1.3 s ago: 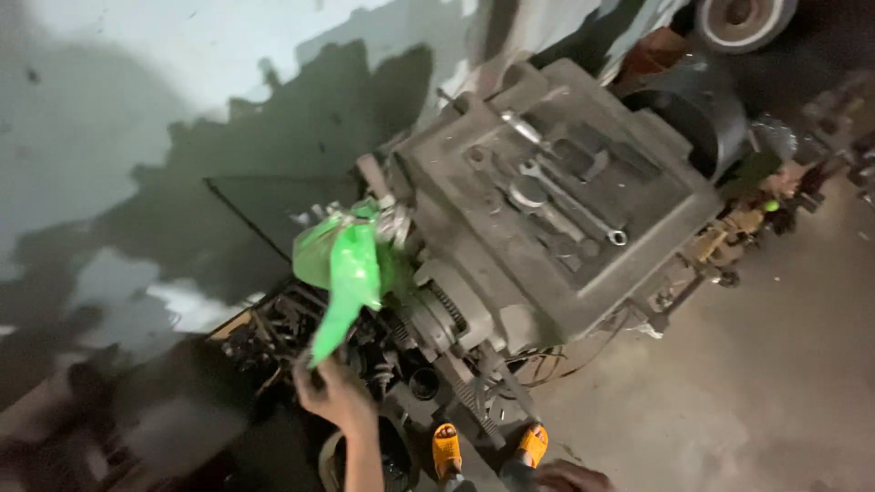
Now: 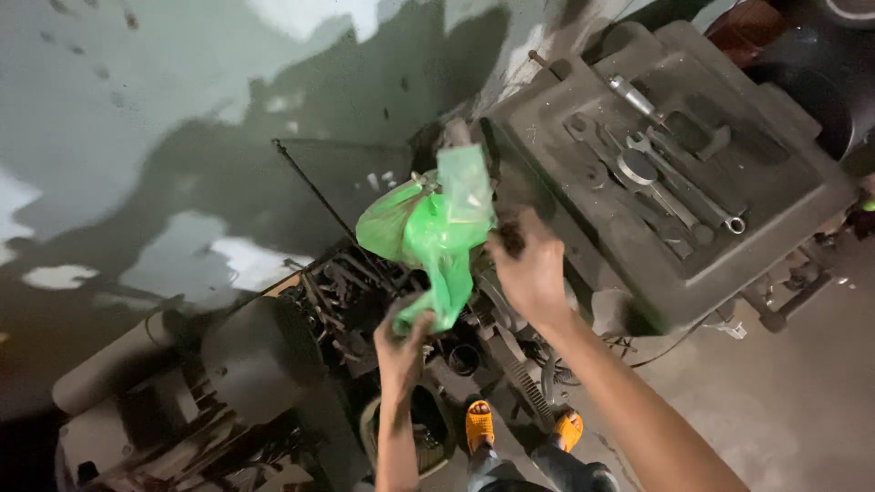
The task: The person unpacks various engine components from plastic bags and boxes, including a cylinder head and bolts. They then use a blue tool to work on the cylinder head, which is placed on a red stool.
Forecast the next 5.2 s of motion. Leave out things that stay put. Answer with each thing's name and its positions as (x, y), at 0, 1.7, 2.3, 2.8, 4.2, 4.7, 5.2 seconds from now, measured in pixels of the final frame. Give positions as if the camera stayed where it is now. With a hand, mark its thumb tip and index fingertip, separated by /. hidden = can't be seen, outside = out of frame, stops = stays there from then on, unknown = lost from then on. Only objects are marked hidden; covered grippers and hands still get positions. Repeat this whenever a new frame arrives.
green plastic bag: (443, 273) hidden outside outside outside outside outside
right hand: (471, 238)/(498, 227) (414, 266)/(412, 252) outside outside outside outside outside

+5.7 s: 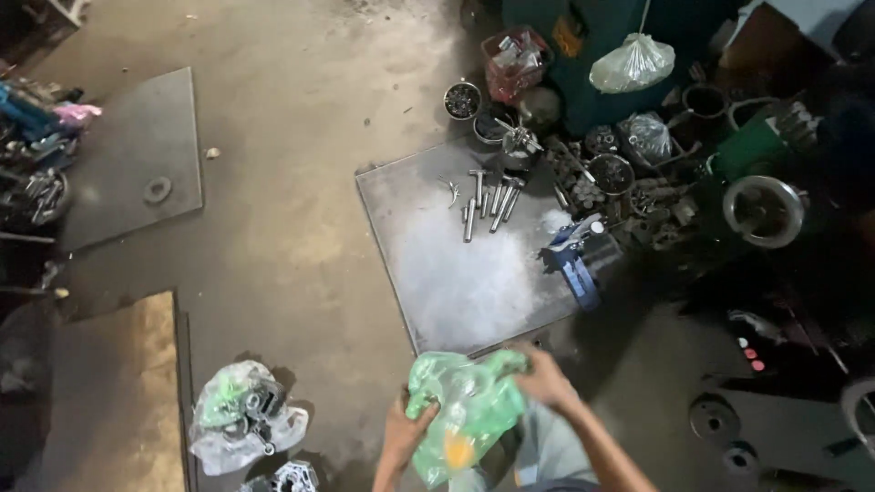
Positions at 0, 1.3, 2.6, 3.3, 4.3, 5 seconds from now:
green plastic bag: (465, 407) (447, 255) (403, 259) (401, 237) (419, 245) (423, 239)
steel crankshaft with connecting rod: (520, 141) (520, 141) (369, 258) (412, 247) (425, 248) (422, 246)
left hand: (432, 409)/(417, 388) (429, 262)/(425, 268) (379, 272)/(387, 281) (385, 239)/(388, 242) (424, 243)/(421, 242) (419, 239)/(417, 239)
right hand: (511, 382)/(504, 348) (515, 154)/(514, 150) (373, 252)/(377, 248) (421, 242)/(421, 239) (423, 226)/(423, 223) (436, 212)/(434, 212)

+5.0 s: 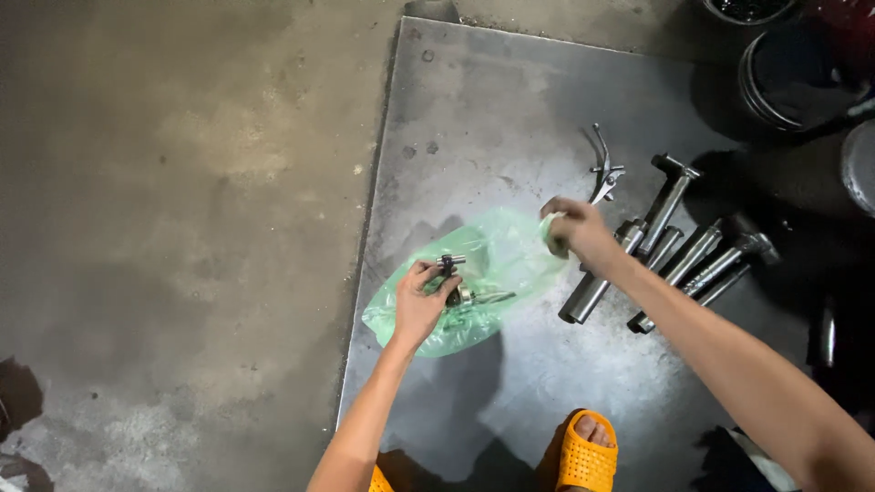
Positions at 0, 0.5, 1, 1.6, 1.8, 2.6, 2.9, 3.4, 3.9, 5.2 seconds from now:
green plastic bag: (468, 284) (440, 324) (446, 302) (444, 289) (448, 282) (452, 277) (455, 295) (448, 288) (460, 287) (441, 299)
steel crankshaft with connecting rod: (457, 292) (446, 304) (446, 304) (449, 289) (451, 288) (455, 295) (457, 296) (456, 294) (457, 295) (458, 315)
left hand: (459, 277)/(453, 272) (428, 281)/(429, 260) (427, 261)/(416, 232) (395, 235)/(393, 237) (410, 215)/(404, 222) (430, 225)/(423, 208) (456, 248)/(455, 245) (457, 243)/(451, 238) (439, 243)/(454, 233) (406, 327)/(411, 317)
right hand: (546, 236)/(538, 229) (456, 309)/(449, 290) (455, 272)/(451, 278) (455, 215)/(461, 242) (451, 215)/(457, 229) (471, 219)/(475, 220) (426, 229)/(434, 213) (461, 235)/(468, 240) (446, 225)/(468, 255) (434, 267)/(435, 253)

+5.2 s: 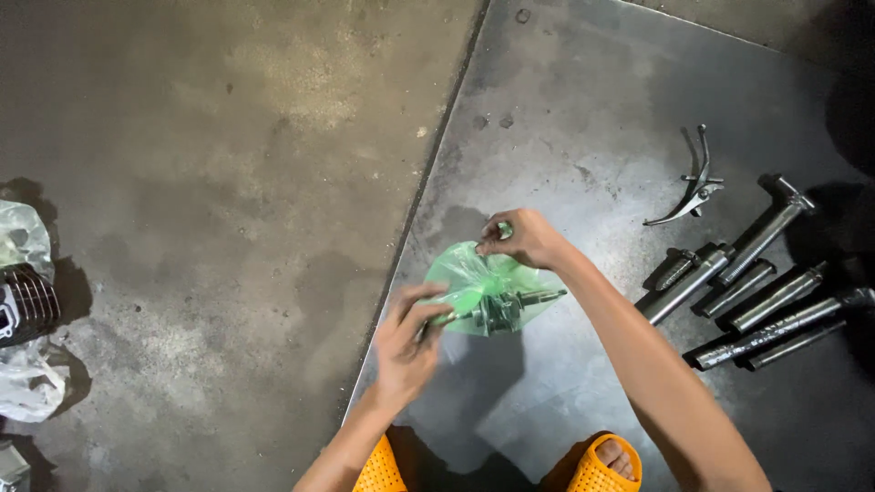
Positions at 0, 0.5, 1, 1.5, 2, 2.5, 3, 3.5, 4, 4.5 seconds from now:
steel crankshaft with connecting rod: (498, 309) (499, 318) (497, 300) (492, 282) (506, 291) (501, 296) (500, 300) (507, 296) stops
left hand: (444, 313)/(452, 306) (480, 288)/(472, 288) (493, 279)/(484, 277) (493, 303)/(494, 293) (503, 293)/(512, 281) (499, 324)/(503, 318) (510, 293)/(484, 316) (516, 286)/(478, 319) (512, 287)/(488, 315) (511, 305)/(493, 291)
right hand: (482, 253)/(486, 237) (496, 269)/(495, 266) (498, 384)/(508, 373) (501, 302)/(503, 285) (496, 303)/(503, 295) (494, 316)/(497, 331) (506, 317)/(527, 308) (514, 322)/(524, 320) (528, 324)/(533, 312) (506, 302)/(515, 298)

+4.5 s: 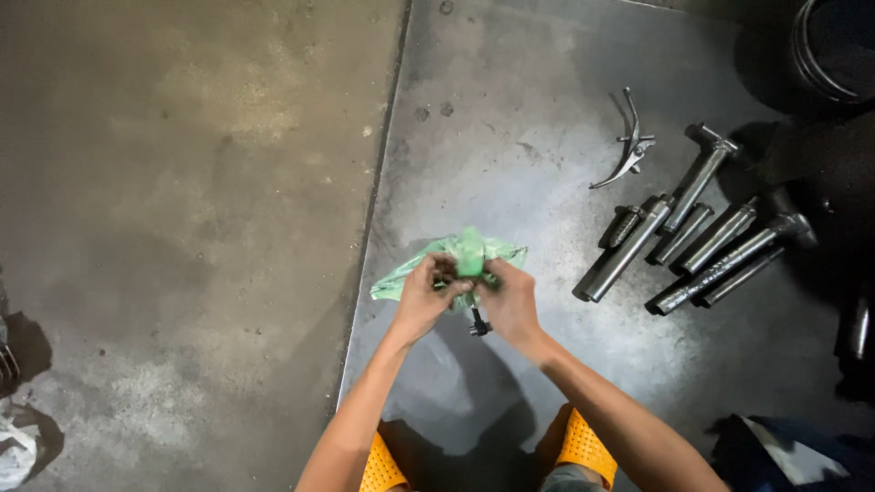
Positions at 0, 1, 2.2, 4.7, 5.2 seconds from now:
green plastic bag: (455, 268) (443, 267) (445, 259) outside outside
steel crankshaft with connecting rod: (463, 271) (460, 268) (453, 258) outside outside
left hand: (473, 283)/(455, 273) (452, 281)/(452, 267) (446, 272)/(437, 271) outside unknown
right hand: (468, 281)/(476, 276) (464, 283)/(453, 248) (476, 310)/(487, 252) outside outside

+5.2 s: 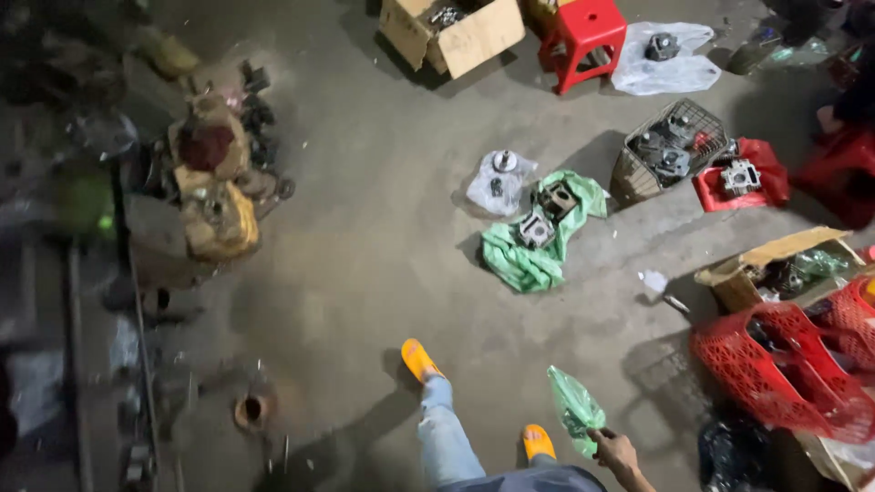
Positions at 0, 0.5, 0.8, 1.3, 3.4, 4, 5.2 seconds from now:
green plastic bag: (578, 410) (492, 343) (459, 293) (483, 169) hidden (503, 48) (507, 58)
steel crankshaft with connecting rod: (581, 417) (492, 349) (487, 281) (479, 173) hidden (501, 50) (505, 60)
clear plastic bag with clutch drum and bearings: (500, 182) (500, 182) (500, 182) (500, 182) (517, 59) stops
right hand: (589, 432)/(592, 439) (490, 358)/(496, 369) (459, 293)/(461, 309) (473, 168)/(467, 175) unknown

